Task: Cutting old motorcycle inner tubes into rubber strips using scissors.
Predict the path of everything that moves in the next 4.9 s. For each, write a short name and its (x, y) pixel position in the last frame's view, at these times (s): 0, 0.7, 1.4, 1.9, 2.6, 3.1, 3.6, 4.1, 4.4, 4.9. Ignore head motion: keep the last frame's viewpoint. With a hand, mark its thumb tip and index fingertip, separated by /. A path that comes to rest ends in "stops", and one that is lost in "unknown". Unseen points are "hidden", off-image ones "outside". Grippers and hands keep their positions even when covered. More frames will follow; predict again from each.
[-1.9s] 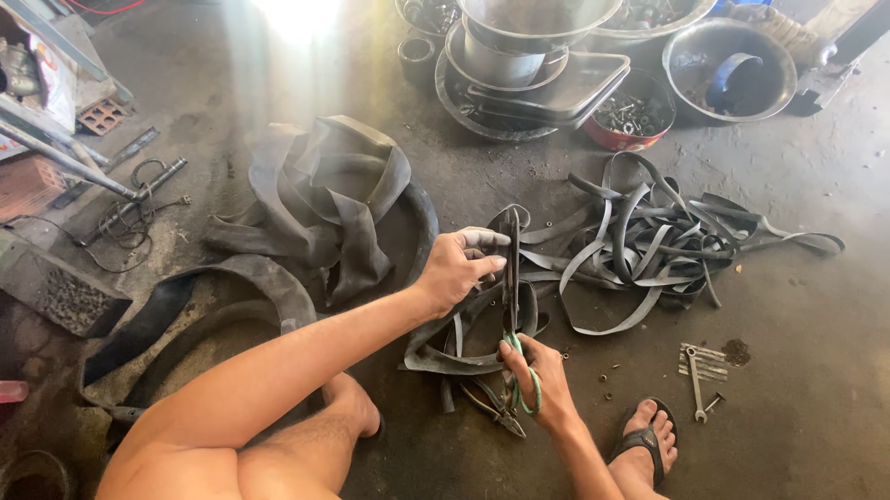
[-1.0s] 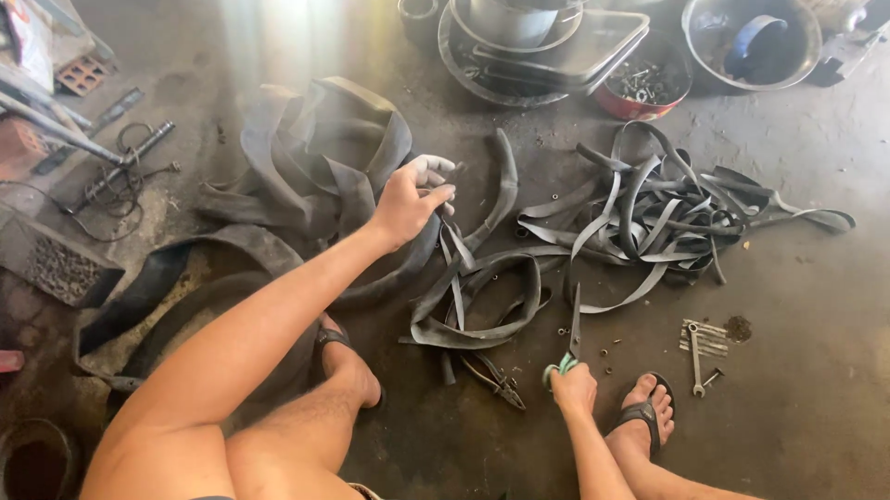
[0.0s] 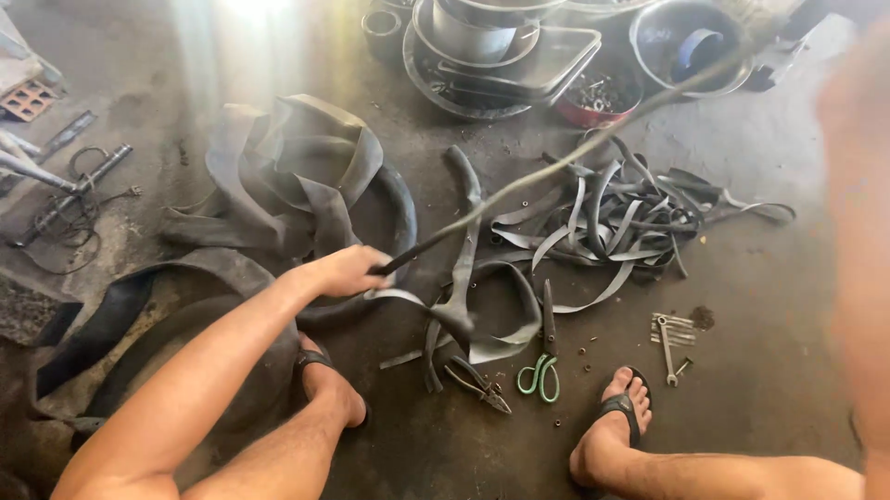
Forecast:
wide length of black inner tube: (466, 312) (504, 328) (469, 344) (513, 318) (530, 268) (549, 247) (562, 245) (535, 216) (516, 240) (543, 233)
thin black rubber strip: (535, 178) (526, 171) (643, 220) (687, 241) stops
left hand: (387, 285)/(389, 279) (495, 115)/(507, 128) (445, 363)/(441, 356) (504, 343)/(512, 331) (500, 204)/(500, 197) (468, 99)/(481, 92) (539, 336)/(548, 306) (493, 261)/(487, 254) (520, 282)/(507, 264) (525, 304)/(528, 300)
right hand: (783, 86)/(777, 88) (525, 205)/(537, 221) (640, 219)/(653, 181) (543, 384)/(520, 329) (502, 266)/(504, 218) (511, 267)/(508, 271) (564, 106)/(551, 140) (521, 211)/(501, 246) (509, 233)/(507, 240) (558, 177)/(539, 182)

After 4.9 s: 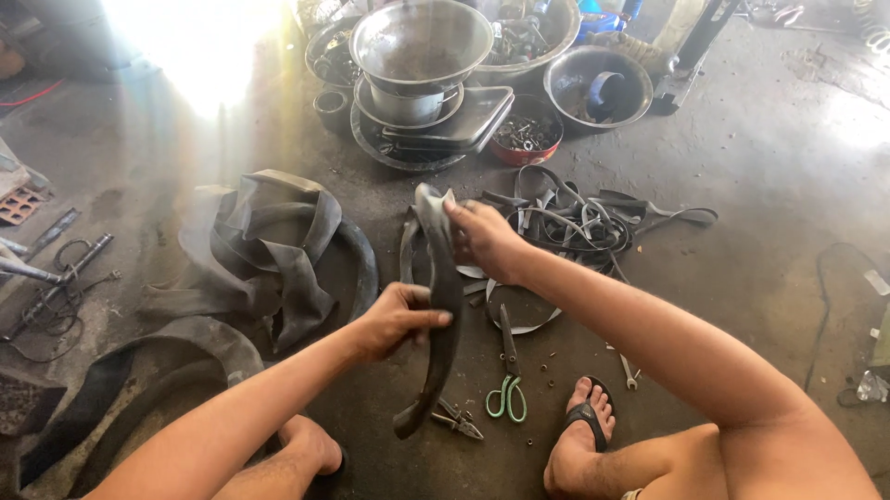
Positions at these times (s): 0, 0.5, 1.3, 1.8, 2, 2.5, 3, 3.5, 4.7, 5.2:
wide length of black inner tube: (437, 250) (427, 261) (442, 253) (443, 259) (445, 261) (426, 270) (424, 271) (426, 278) (399, 237) (451, 157)
left hand: (446, 319)/(451, 315) (428, 280)/(426, 270) (439, 295)/(444, 285) (443, 317)/(450, 269) (439, 321)/(449, 274) (414, 287)/(423, 271) (414, 308)/(422, 271) (421, 317)/(427, 291) (326, 210)/(375, 227) (411, 271)/(417, 280)
right hand: (453, 200)/(442, 207) (427, 270)/(432, 276) (458, 237)/(450, 226) (459, 232)/(452, 219) (457, 234)/(452, 207) (435, 232)/(433, 254) (446, 275)/(431, 245) (447, 283)/(438, 250) (422, 265)/(413, 255) (566, 84)/(549, 85)

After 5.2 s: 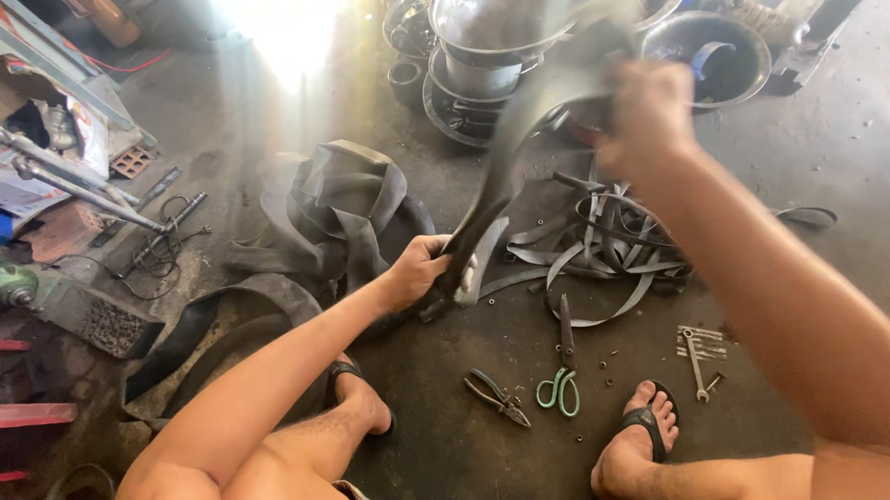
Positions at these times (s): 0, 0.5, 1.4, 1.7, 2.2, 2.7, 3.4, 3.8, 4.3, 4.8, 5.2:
green-handled scissors: (566, 357) (566, 357) (566, 357) (566, 357) (566, 357) (566, 357) (566, 357) (566, 357) (566, 357) (548, 363) (468, 346)
wide length of black inner tube: (517, 139) (564, 229) (533, 245) (562, 213) (638, 184) (656, 193) (658, 191) (641, 128) (531, 223) (513, 224) (515, 226)
left hand: (465, 255)/(470, 265) (468, 302)/(466, 305) (456, 290)/(482, 283) (455, 290)/(471, 293) (440, 296)/(459, 304) (437, 290)/(458, 297) (412, 240)/(436, 257) (448, 301)/(439, 296) (409, 246)/(413, 263) (439, 269)/(437, 276) (447, 270)/(440, 283)
right hand: (657, 61)/(637, 62) (690, 123)/(691, 136) (530, 218)/(538, 222) (578, 185)/(583, 184) (687, 150)/(704, 149) (722, 158)/(741, 162) (725, 159)/(749, 162) (717, 115)/(734, 113) (532, 337)/(535, 337) (543, 392)/(570, 383) (486, 324)/(480, 331)

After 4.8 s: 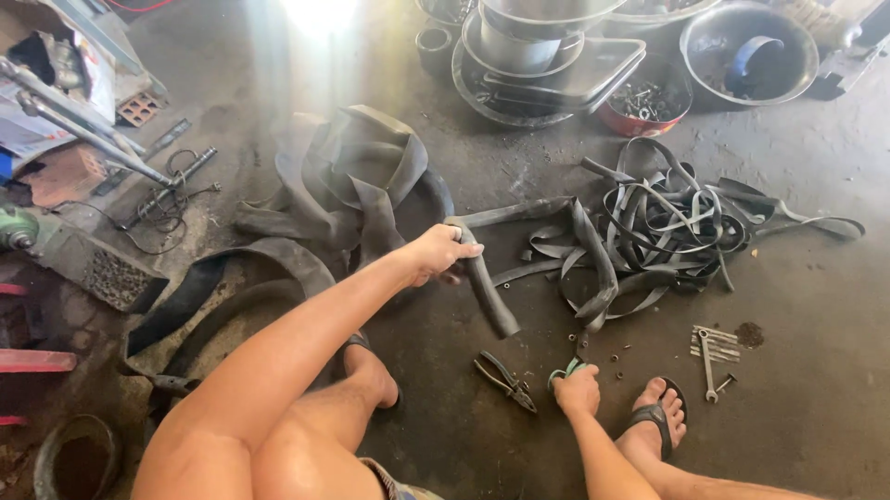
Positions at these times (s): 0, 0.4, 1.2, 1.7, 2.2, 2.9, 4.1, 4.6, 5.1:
green-handled scissors: (580, 353) (517, 328) (596, 269) (614, 252) (541, 286) (538, 295) (531, 281) (540, 272) (542, 278)
wide length of black inner tube: (563, 208) (564, 211) (552, 228) (549, 224) (573, 217) (575, 220) (567, 198) (574, 198) (575, 197)
left hand: (480, 247)/(476, 254) (487, 249)/(478, 262) (523, 290)/(519, 282) (515, 279)/(525, 260) (504, 240)/(507, 218) (540, 235)/(552, 214) (518, 242)/(527, 221) (526, 256)/(534, 231) (524, 257)/(528, 233)
right hand: (557, 380)/(585, 374) (512, 308)/(505, 314) (528, 300)/(541, 290) (566, 275)/(575, 276) (533, 298)/(518, 308) (541, 361)/(519, 340) (517, 347)/(505, 338) (525, 337)/(511, 341) (520, 340)/(519, 352)

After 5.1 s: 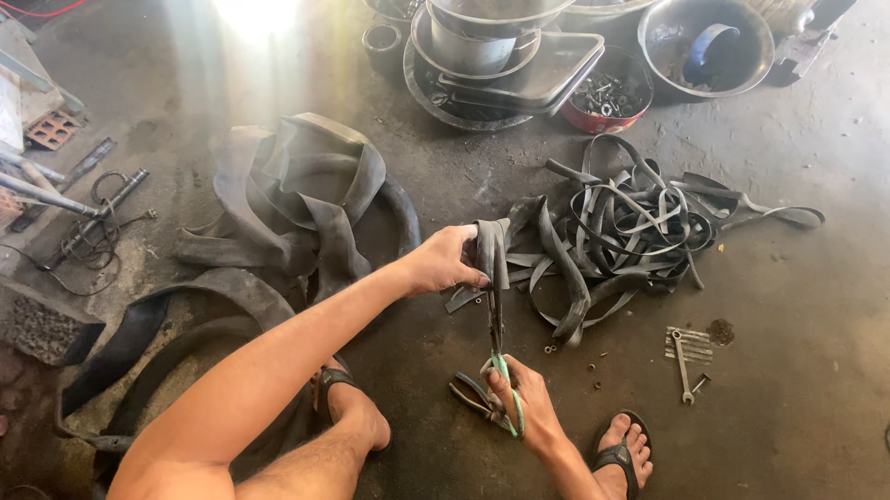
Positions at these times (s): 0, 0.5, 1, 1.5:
left hand: (485, 282)/(487, 256) (485, 280)/(493, 251) (486, 278)/(498, 247) (481, 249)/(487, 236)

